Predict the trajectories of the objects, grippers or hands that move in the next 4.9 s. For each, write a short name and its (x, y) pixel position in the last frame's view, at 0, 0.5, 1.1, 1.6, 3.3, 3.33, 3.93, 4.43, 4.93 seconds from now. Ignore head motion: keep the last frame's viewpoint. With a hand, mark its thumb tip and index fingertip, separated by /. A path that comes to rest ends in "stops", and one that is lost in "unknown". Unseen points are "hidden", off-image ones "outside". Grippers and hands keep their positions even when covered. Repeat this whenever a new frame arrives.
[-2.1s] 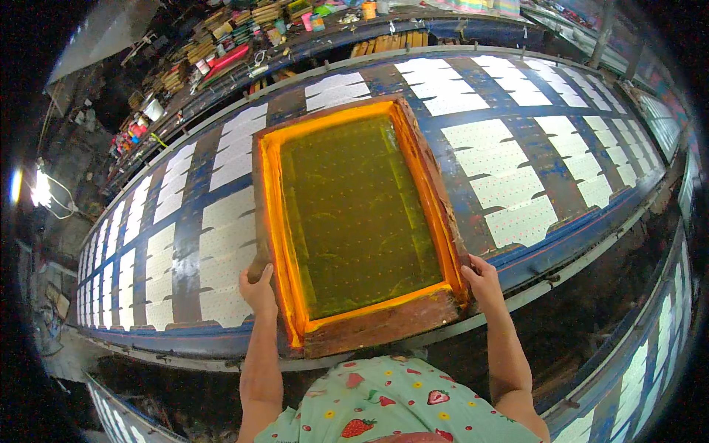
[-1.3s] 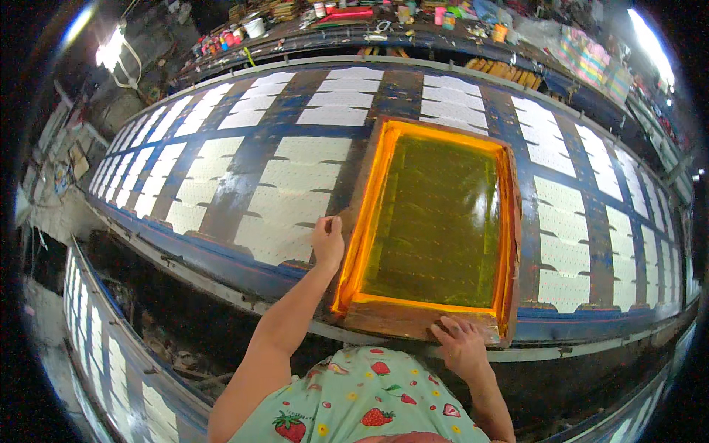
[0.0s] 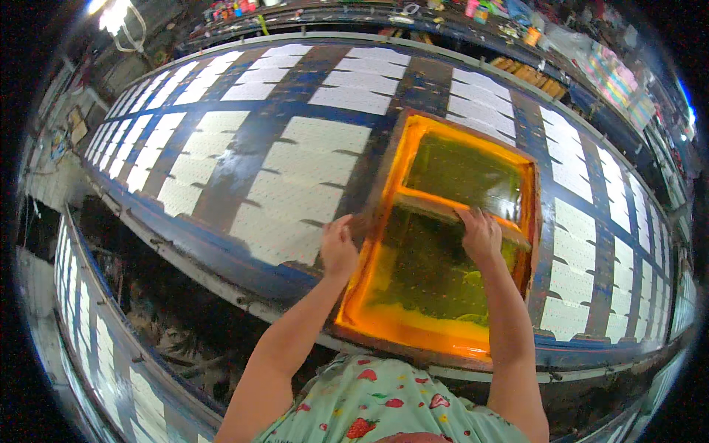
wooden screen-printing frame with orange ink: (443, 230) (445, 224) (450, 229) (459, 236) (473, 245) (475, 246) (553, 263) (573, 275) (555, 269)
wooden squeegee: (460, 216) (478, 149) (470, 195) (443, 321) (430, 346) (431, 347) (521, 350) (544, 357) (561, 359)
left hand: (344, 225)/(349, 214) (338, 229)/(342, 221) (340, 222)/(339, 225) (367, 225)/(346, 213) (352, 223)/(337, 216) (354, 222)/(339, 215) (475, 256)/(461, 247) (514, 273)/(502, 264) (503, 263)/(495, 263)
right hand: (471, 229)/(460, 211) (485, 152)/(476, 139) (479, 203)/(470, 192) (447, 323)/(436, 309) (524, 342)/(520, 335) (527, 340)/(524, 332) (572, 336)/(573, 329) (584, 344)/(584, 336) (573, 364)/(582, 349)

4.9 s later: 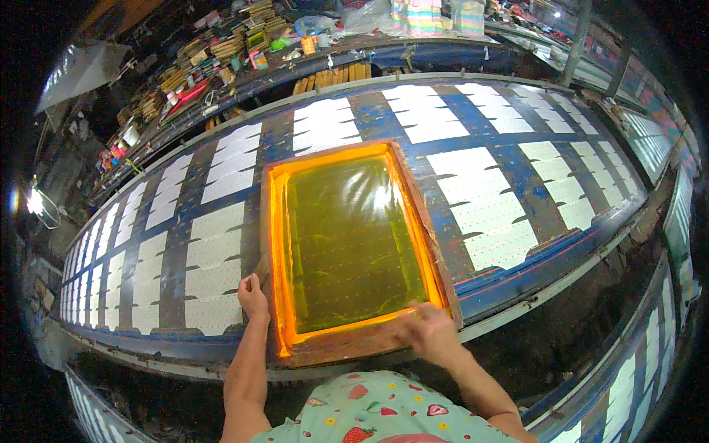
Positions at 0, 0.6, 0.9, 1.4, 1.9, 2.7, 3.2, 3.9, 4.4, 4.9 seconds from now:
wooden screen-printing frame with orange ink: (349, 244) (352, 244) (349, 247) (332, 246) (329, 249) (335, 246) (338, 249) (337, 256) (348, 248) (345, 249)
wooden squeegee: (368, 338) (369, 323) (369, 339) (346, 256) (332, 172) (344, 208) (367, 318) (358, 338) (365, 332) (367, 339)
left hand: (254, 274)/(255, 277) (262, 273)/(258, 268) (267, 275)/(262, 266) (266, 279)/(262, 271) (262, 285)/(258, 277) (263, 282)/(258, 277) (279, 272)/(262, 271) (274, 271)/(258, 272) (271, 273)/(251, 276) (271, 279)/(256, 280)
right hand: (412, 334)/(406, 313) (377, 332)/(362, 321) (382, 345)/(364, 334) (365, 262)/(344, 254) (345, 170)/(330, 166) (355, 207)/(345, 201) (376, 321)/(362, 310) (406, 338)/(401, 326) (461, 301)/(458, 285) (459, 304)/(458, 291)

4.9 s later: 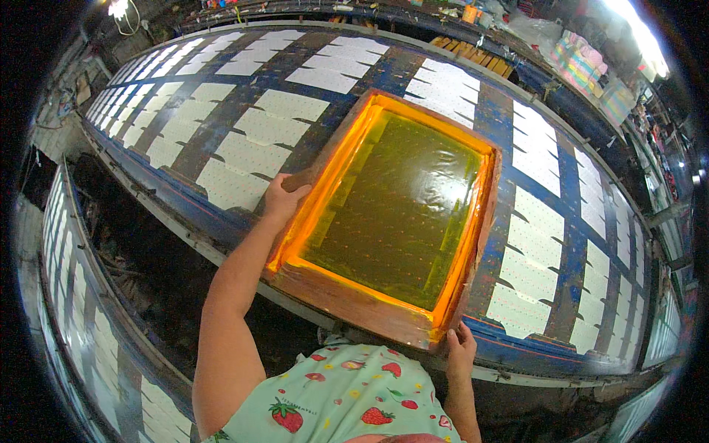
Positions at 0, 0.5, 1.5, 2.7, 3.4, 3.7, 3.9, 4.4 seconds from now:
wooden screen-printing frame with orange ink: (394, 210) (392, 211) (395, 206) (524, 260) (531, 269) (535, 274) (528, 270) (528, 271)
wooden squeegee: (354, 303) (354, 308) (354, 306) (486, 350) (498, 356) (505, 355) (510, 349) (505, 349)
left hand: (307, 189)/(292, 180) (312, 191)/(298, 181) (310, 190)/(296, 179) (452, 249)/(437, 236) (467, 258)/(454, 246) (468, 257)/(452, 246) (466, 251)/(453, 244) (468, 256)/(467, 241)
right hand: (450, 331)/(456, 319) (461, 326)/(464, 324) (460, 326)/(464, 320) (543, 348)/(544, 343) (549, 354)/(555, 346) (514, 373)/(518, 360) (517, 364)/(519, 350) (517, 362)/(512, 347)

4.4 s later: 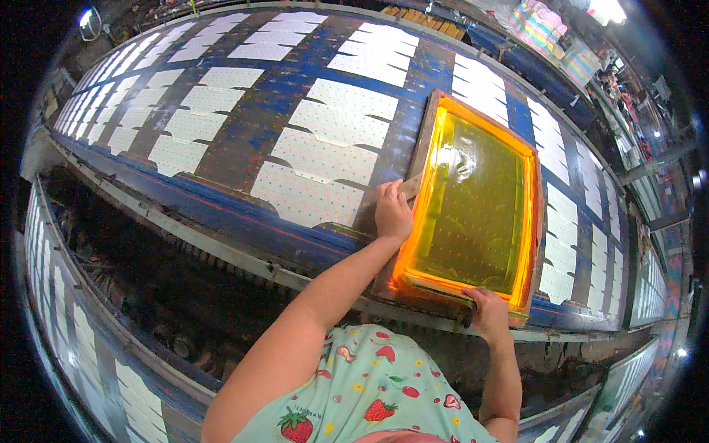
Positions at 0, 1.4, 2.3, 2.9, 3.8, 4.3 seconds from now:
wooden squeegee: (460, 293) (488, 130) (468, 271) (456, 294) (444, 289) (440, 297)
left hand: (402, 194)/(399, 179) (385, 196)/(387, 189) (407, 192)/(390, 177) (409, 189)/(388, 175) (395, 188)/(374, 178) (399, 192)/(376, 183)
right hand: (476, 309)/(466, 291) (494, 137)/(487, 125) (478, 279)/(471, 263) (455, 314)/(462, 294) (519, 309)/(518, 298) (514, 306)/(513, 298)

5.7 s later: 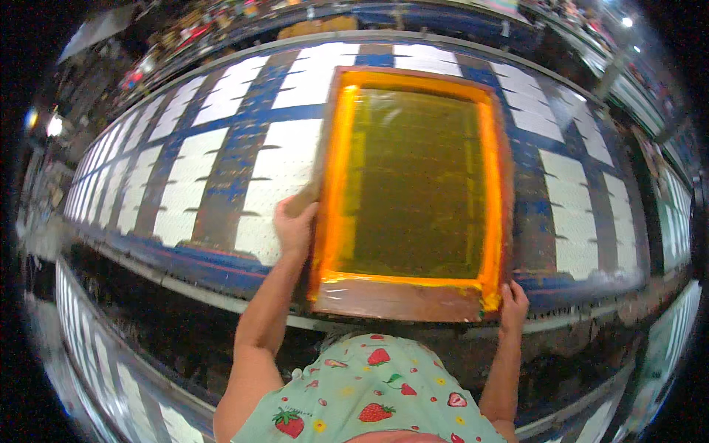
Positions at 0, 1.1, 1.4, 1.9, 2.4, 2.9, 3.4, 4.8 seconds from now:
wooden screen-printing frame with orange ink: (414, 186) (447, 203) (451, 203) (451, 199) (453, 198) (446, 202) (440, 200) (453, 201)
wooden squeegee: (399, 300) (444, 305) (447, 304) (456, 288) (457, 294) (461, 190) (451, 118) (465, 297)
left hand: (313, 206)/(297, 197) (368, 214)/(349, 207) (369, 213)/(352, 207) (359, 208)/(354, 200) (362, 209)/(360, 200) (354, 214)/(353, 206) (346, 220)/(348, 214) (376, 212)/(355, 202)
right hand: (504, 285)/(508, 279) (527, 296)/(534, 283) (480, 327)/(473, 313) (476, 303)/(460, 285) (472, 310)/(461, 291) (478, 199)/(465, 183) (465, 120)/(450, 109) (477, 314)/(466, 295)

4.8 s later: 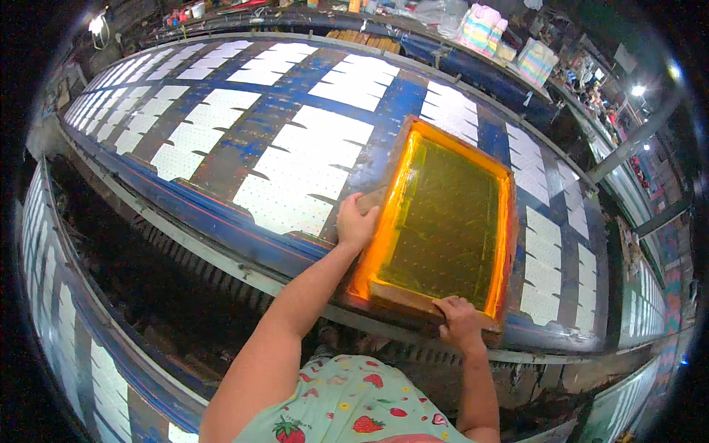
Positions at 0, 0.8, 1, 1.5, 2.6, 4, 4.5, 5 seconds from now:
wooden squeegee: (434, 308) (421, 307) (419, 308) (425, 310) stops
left hand: (375, 208)/(358, 195) (350, 202)/(342, 194) (297, 217)/(310, 214) (209, 214)/(206, 216) (231, 227)/(216, 232) (228, 233)/(214, 236) (230, 228)/(216, 233) (231, 222)/(218, 228)
right hand: (443, 324)/(437, 303) (466, 317)/(467, 307) (463, 313)/(463, 304) (305, 316)/(299, 306) (288, 284)/(284, 263) (291, 286)/(281, 267) (293, 284)/(283, 264) (292, 289)/(284, 261)

